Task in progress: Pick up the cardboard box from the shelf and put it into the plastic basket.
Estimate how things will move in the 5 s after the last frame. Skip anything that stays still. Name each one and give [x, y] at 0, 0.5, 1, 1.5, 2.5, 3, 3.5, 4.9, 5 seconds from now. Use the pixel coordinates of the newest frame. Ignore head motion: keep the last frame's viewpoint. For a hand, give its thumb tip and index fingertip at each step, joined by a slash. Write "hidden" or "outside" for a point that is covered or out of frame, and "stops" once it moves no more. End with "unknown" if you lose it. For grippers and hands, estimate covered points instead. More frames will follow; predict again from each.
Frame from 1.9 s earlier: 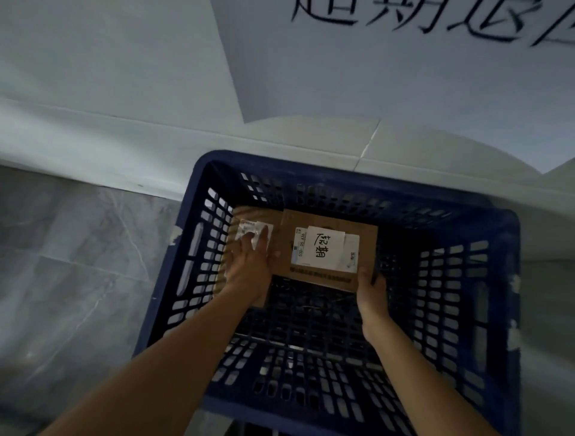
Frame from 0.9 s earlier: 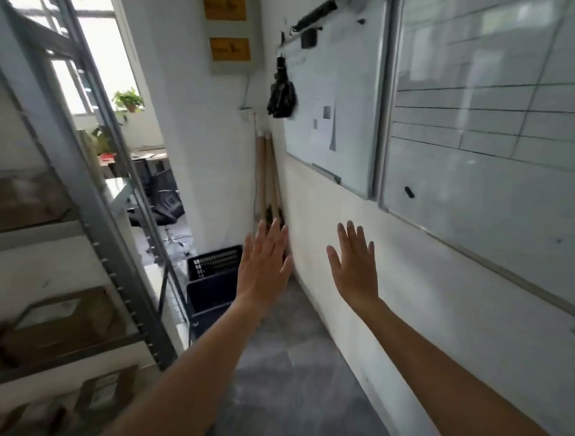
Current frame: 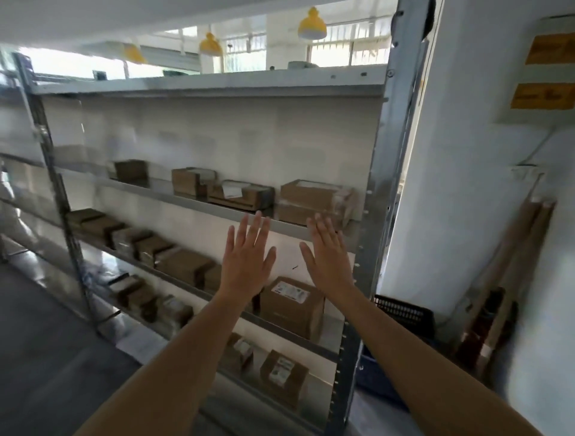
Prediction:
wide cardboard box with handwritten note: [84, 218] [84, 218] [84, 218] [84, 218] [84, 218] [84, 218] [85, 217] [77, 198] [73, 201]
left hand: [274, 247]/[264, 217] [186, 232]/[177, 209] [124, 211]/[111, 191] [78, 186]/[62, 169] [43, 180]/[33, 169] [53, 192]/[51, 186] [79, 199]/[77, 199] [67, 184]/[69, 184] [65, 187]/[67, 188]
right hand: [303, 242]/[311, 217] [205, 231]/[209, 211] [139, 209]/[143, 194] [96, 186]/[99, 173] [62, 189]/[66, 182] [75, 193]/[85, 190] [89, 209]/[104, 211] [81, 191]/[84, 197] [79, 191]/[78, 197]

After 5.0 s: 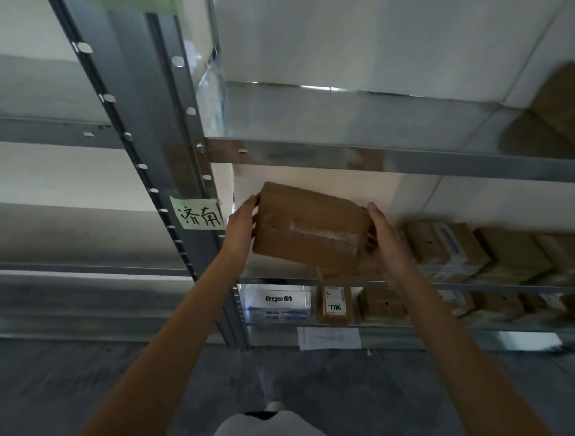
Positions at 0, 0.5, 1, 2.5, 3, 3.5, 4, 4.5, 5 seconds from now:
wide cardboard box with handwritten note: [311, 227] [314, 242] [307, 257] [326, 252] [437, 273] outside outside outside outside
left hand: [254, 196]/[269, 197] [245, 223]/[259, 228] [277, 221]/[277, 211] [291, 241]/[295, 236] [405, 250]/[410, 251] outside/[572, 306] outside outside outside
right hand: [366, 203]/[346, 216] [377, 225]/[356, 233] [356, 265]/[355, 246] [359, 252]/[343, 250] [477, 285]/[445, 275] outside outside outside outside

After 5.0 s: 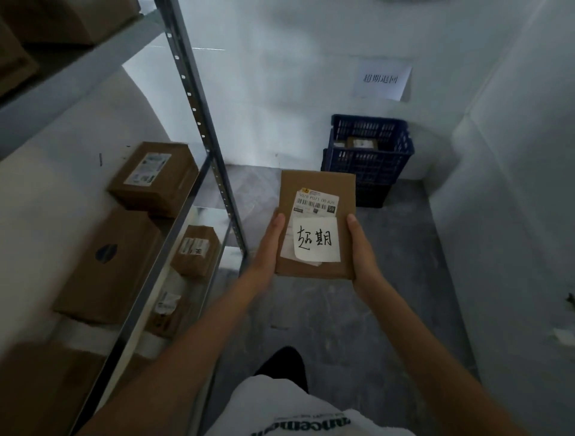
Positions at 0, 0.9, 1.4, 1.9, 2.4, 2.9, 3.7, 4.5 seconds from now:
wide cardboard box with handwritten note: [315, 225] [376, 103] [390, 88] [389, 106] [376, 135] [363, 162] [374, 119] hidden
left hand: [284, 215]/[296, 214] [358, 94]/[361, 101] [383, 80]/[377, 84] [372, 100]/[363, 106] [360, 130]/[360, 134] [348, 157]/[348, 160] [355, 115]/[354, 116] [286, 21]/outside
right hand: [348, 217]/[331, 219] [394, 104]/[385, 113] [405, 80]/[408, 94] [404, 103]/[400, 113] [388, 136]/[389, 137] [375, 160]/[375, 162] [376, 110]/[373, 110] [285, 11]/outside

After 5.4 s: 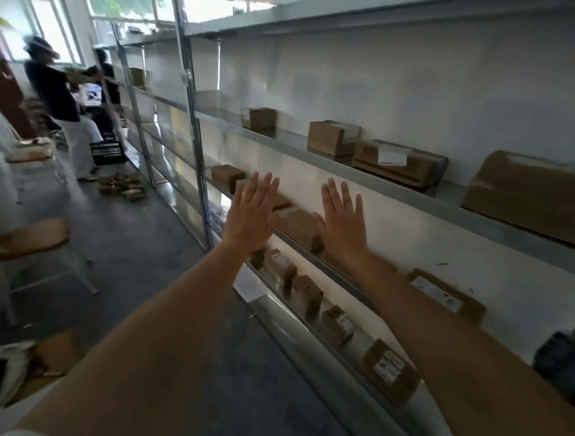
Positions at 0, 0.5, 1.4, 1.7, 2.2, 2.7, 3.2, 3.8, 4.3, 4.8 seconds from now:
cardboard box with handwriting on its shipping label: [226, 176] [226, 176] [226, 176] [226, 176] [226, 176] [229, 174] [224, 164] [221, 168] stops
left hand: [276, 211]/[273, 180] [233, 174]/[228, 152] [203, 148]/[200, 133] [205, 152]/[203, 141] [218, 161]/[217, 156] [220, 165]/[222, 169] [218, 152]/[218, 157] [216, 156]/[216, 161] [213, 158]/[216, 164] [212, 156]/[212, 155]
right hand: [315, 212]/[327, 186] [257, 179]/[265, 163] [218, 156]/[226, 146] [216, 159]/[224, 152] [217, 177]/[237, 166] [220, 177]/[239, 172] [232, 156]/[237, 165] [228, 160]/[227, 169] [222, 166]/[226, 173] [224, 162]/[233, 167]

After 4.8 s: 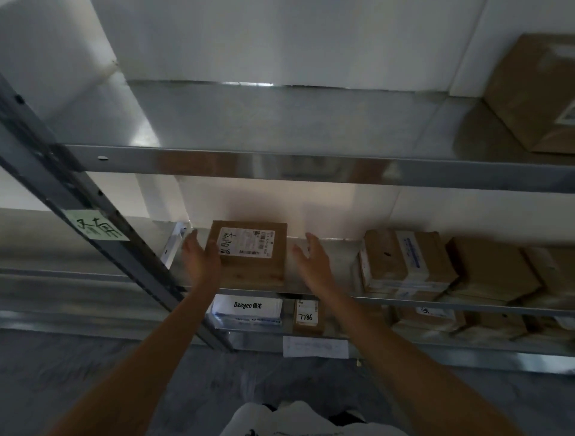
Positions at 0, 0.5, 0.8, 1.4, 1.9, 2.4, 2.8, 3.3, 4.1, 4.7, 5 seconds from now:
taped cardboard box with blue-cornered label: [406, 263] [403, 262] [400, 264] [391, 256] [373, 256] [353, 262] [347, 261] stops
small cardboard box marked 7786: [490, 270] [490, 270] [490, 270] [490, 270] [490, 270] [490, 270] [490, 270] [488, 269] [487, 265] [456, 270] [457, 269]
left hand: [212, 239]/[195, 231] [383, 251]/[375, 255] [369, 244]/[379, 251] [362, 239]/[367, 246] [348, 242]/[348, 242] [326, 255]/[322, 245] [398, 221]/[394, 202] [470, 257]/[466, 262] [456, 247]/[466, 253] [436, 260]/[435, 258] [470, 238]/[455, 217]
right hand: [291, 242]/[304, 233] [432, 257]/[447, 256] [446, 247]/[439, 259] [441, 243]/[430, 252] [417, 242]/[406, 248] [396, 252]/[383, 257] [494, 255]/[494, 259] [517, 270]/[521, 270] [534, 248]/[510, 255] [483, 268]/[475, 261] [558, 255]/[557, 253]

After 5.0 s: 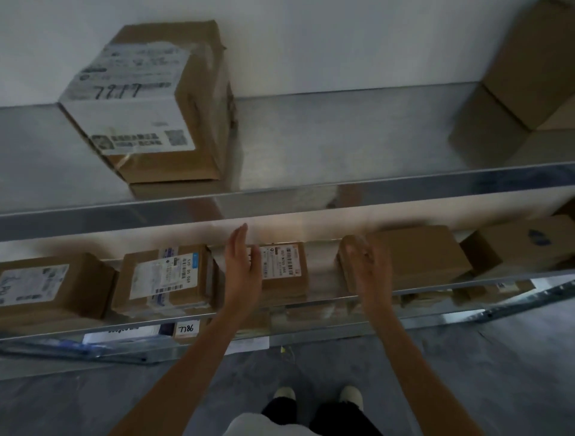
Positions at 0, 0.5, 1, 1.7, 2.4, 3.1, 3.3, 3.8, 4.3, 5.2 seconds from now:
long cardboard box with white shipping label: [409, 257] [399, 257] [411, 255] [394, 258] [390, 258] [390, 258] [390, 258] [390, 258] [390, 258] hidden
long cardboard box with blue logo and handwritten note: [521, 246] [521, 246] [521, 246] [521, 246] [521, 246] [495, 247] [500, 244] [514, 252] [541, 268] outside
left hand: [256, 245]/[244, 224] [359, 263]/[357, 262] [348, 257]/[354, 249] [353, 268]/[345, 258] [365, 253]/[359, 242] [503, 247]/[498, 248] [504, 245]/[493, 246] [548, 245]/[523, 245] outside/[534, 242] outside
right hand: [350, 247]/[359, 241] [443, 251]/[461, 250] [487, 236]/[465, 242] [452, 258]/[442, 245] [514, 247]/[510, 238] outside/[571, 238] outside outside outside outside

